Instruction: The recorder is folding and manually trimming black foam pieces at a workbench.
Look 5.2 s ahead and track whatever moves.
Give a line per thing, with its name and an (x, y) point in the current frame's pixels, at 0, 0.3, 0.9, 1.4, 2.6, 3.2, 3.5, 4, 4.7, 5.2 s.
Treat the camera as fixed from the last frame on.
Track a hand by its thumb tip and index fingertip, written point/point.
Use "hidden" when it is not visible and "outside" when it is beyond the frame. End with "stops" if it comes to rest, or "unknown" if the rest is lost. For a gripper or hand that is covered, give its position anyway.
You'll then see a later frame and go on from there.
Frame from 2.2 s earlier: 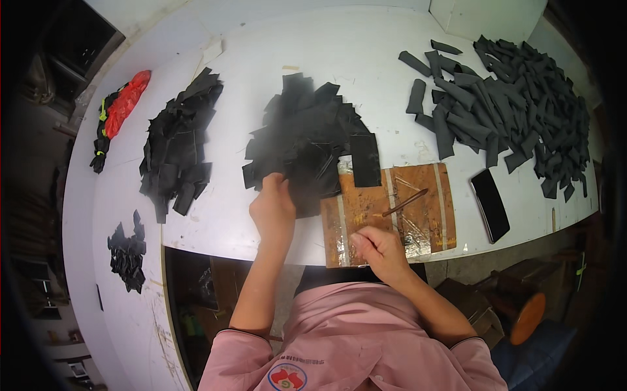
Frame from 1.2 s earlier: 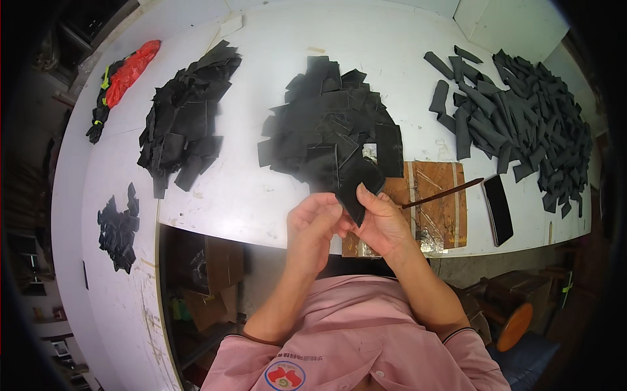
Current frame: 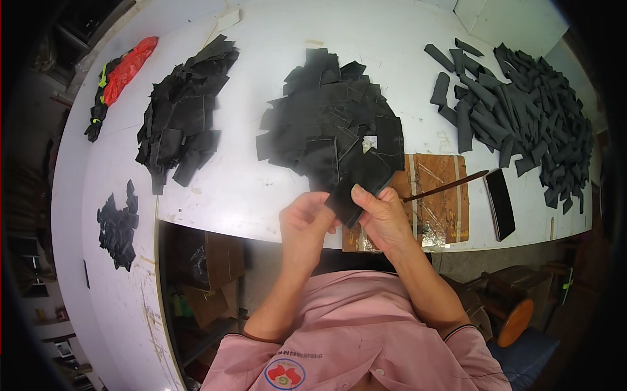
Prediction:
black foam sleeve piece: (359, 188) (350, 189) (355, 199) (376, 208) (425, 186) (428, 177) (440, 187) (432, 184) hidden hidden
black foam sleeve piece: (390, 144) (390, 144) (390, 144) (390, 144) (390, 144) (390, 144) (390, 144) (390, 144) (389, 159) (387, 195)
left hand: (334, 204)/(333, 198) (335, 206)/(334, 204) (350, 212)/(346, 199) (358, 225)/(359, 195) (413, 167)/(415, 143) (442, 181)/(440, 164) (453, 200)/(454, 189) (424, 163)/(433, 164) (375, 165)/(372, 163) (352, 228)/(358, 208)
right hand: (358, 188)/(350, 185) (354, 213)/(363, 205) (367, 212)/(366, 206) (383, 207)/(382, 217) (435, 175)/(431, 187) (428, 196)/(435, 186) (427, 199)/(426, 192) (421, 200)/(435, 201) (416, 227)/(405, 233) (396, 200)/(381, 198)

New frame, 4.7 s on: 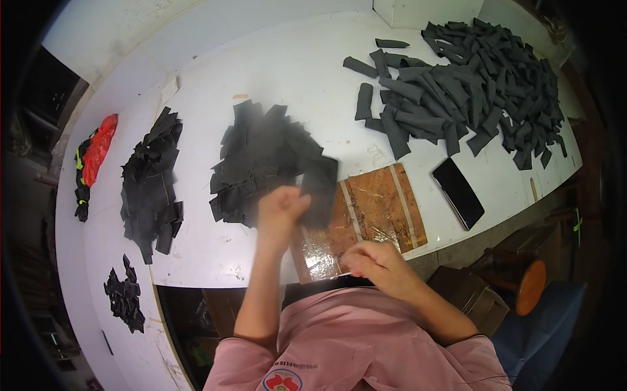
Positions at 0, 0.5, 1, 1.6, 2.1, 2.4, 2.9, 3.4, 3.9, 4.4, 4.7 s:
black foam sleeve piece: (318, 192) (310, 232) (305, 242) (301, 242) (300, 243) (300, 243) (300, 244) (298, 265) (295, 261) (306, 263) (331, 282)
left hand: (307, 201)/(304, 200) (285, 268)/(291, 247) (290, 273)/(291, 257) (289, 277)/(286, 264) (286, 276)/(285, 265) (283, 275)/(285, 266) (286, 273)/(286, 264) (295, 268)/(293, 267) (289, 270)/(287, 253) (295, 276)/(294, 254) (331, 285)/(327, 262)
right hand: (349, 252)/(346, 258) (320, 234)/(308, 234) (316, 243)/(304, 238) (313, 241)/(303, 239) (312, 241)/(301, 240) (312, 239)/(302, 240) (311, 241)/(301, 240) (304, 273)/(304, 256) (307, 261)/(304, 256) (311, 259)/(315, 266) (331, 267)/(336, 267)

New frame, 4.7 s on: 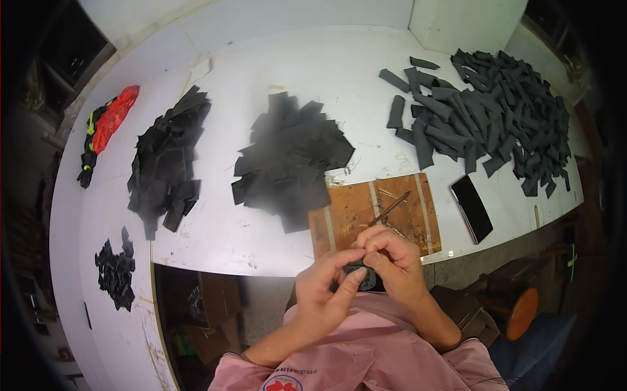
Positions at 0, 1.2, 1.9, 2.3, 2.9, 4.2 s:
black foam sleeve piece: (361, 274) (369, 202) (381, 215) (362, 201) (394, 205) hidden
left hand: (359, 277)/(359, 254) (355, 198)/(371, 174) (376, 214)/(375, 189) (354, 200)/(355, 195) (408, 215)/(407, 205) (348, 163)/(335, 152)
right hand: (364, 257)/(367, 259) (383, 188)/(381, 208) (381, 206)/(377, 215) (380, 224)/(397, 207) (382, 226)/(386, 223) (423, 202)/(409, 215)

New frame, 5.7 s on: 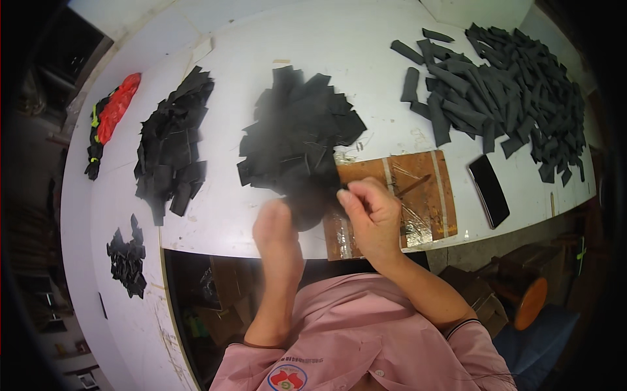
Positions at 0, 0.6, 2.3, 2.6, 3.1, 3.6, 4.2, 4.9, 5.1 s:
black foam sleeve piece: (318, 198) (348, 243) (333, 209) (323, 216) (331, 211) (361, 237) (404, 187) (405, 184) (393, 184)
left hand: (284, 205)/(293, 204) (294, 224)/(301, 218) (329, 233)/(328, 230) (319, 227)/(315, 218) (318, 228)/(314, 208) (364, 247)/(359, 231) (381, 164)/(414, 146) (398, 189)/(399, 176) (386, 193)/(386, 185)
right hand: (344, 195)/(349, 191) (339, 232)/(328, 210) (342, 231)/(346, 223) (338, 224)/(336, 218) (341, 225)/(344, 232) (372, 236)/(374, 236) (423, 161)/(419, 179) (413, 195)/(414, 173) (395, 204)/(412, 192)

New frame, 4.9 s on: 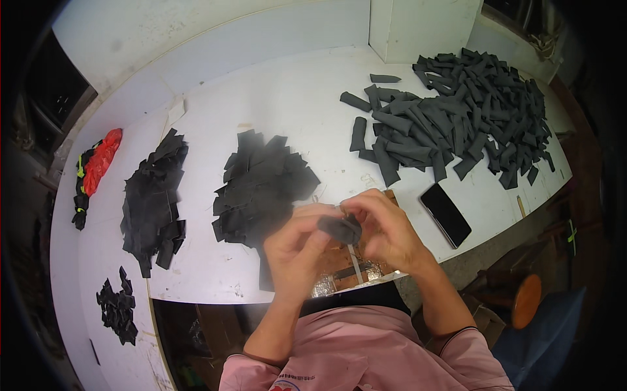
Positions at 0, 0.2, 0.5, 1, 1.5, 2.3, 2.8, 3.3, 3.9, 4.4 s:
black foam sleeve piece: (340, 229) (335, 229) (356, 230) (351, 230) (332, 237) hidden hidden hidden hidden hidden
black foam sleeve piece: (265, 271) (265, 271) (265, 271) (265, 271) (265, 271) (299, 274) (308, 272) (305, 271) (306, 276) (303, 276)
left hand: (332, 234)/(332, 223) (326, 238)/(326, 231) (360, 235)/(358, 221) (353, 232)/(353, 221) (309, 230)/(314, 225) (285, 279)/(281, 275) (290, 278)/(297, 273) stops
right hand: (348, 237)/(352, 217) (341, 246)/(357, 233) (346, 242)/(350, 234) (349, 238)/(347, 232) (340, 251)/(358, 247) (305, 287)/(305, 271) (339, 273)/(327, 261) (335, 272)/(326, 261) (325, 277)/(317, 270) (323, 279)/(315, 271)

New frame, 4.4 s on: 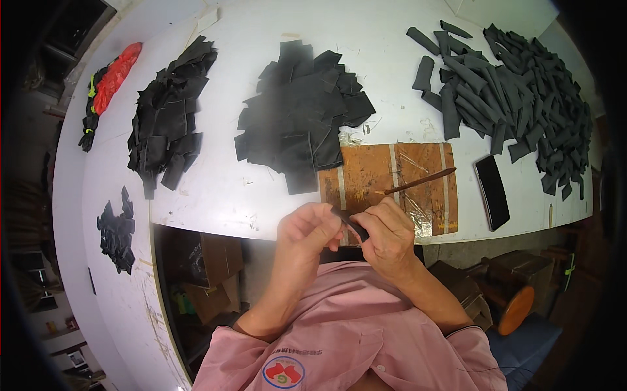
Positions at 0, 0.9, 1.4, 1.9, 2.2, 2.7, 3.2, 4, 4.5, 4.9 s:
black foam sleeve piece: (353, 225) (350, 221) (353, 216) (356, 213) (357, 210) (341, 198) (343, 209) (392, 249) (461, 207) (412, 182)
left hand: (335, 219)/(336, 216) (338, 229)/(334, 223) (343, 234)/(337, 225) (341, 230)/(336, 225) (342, 230)/(339, 224) (343, 223)/(341, 218) (335, 218)/(329, 204) (384, 254)/(394, 223) (415, 190)/(463, 130) (387, 178)/(399, 152)
right hand: (362, 228)/(359, 217) (363, 230)/(361, 220) (366, 225)/(362, 217) (364, 226)/(364, 215) (365, 226)/(366, 213) (348, 247)/(358, 224) (355, 219)/(357, 215) (406, 231)/(405, 234) (464, 156)/(455, 179) (408, 165)/(407, 180)

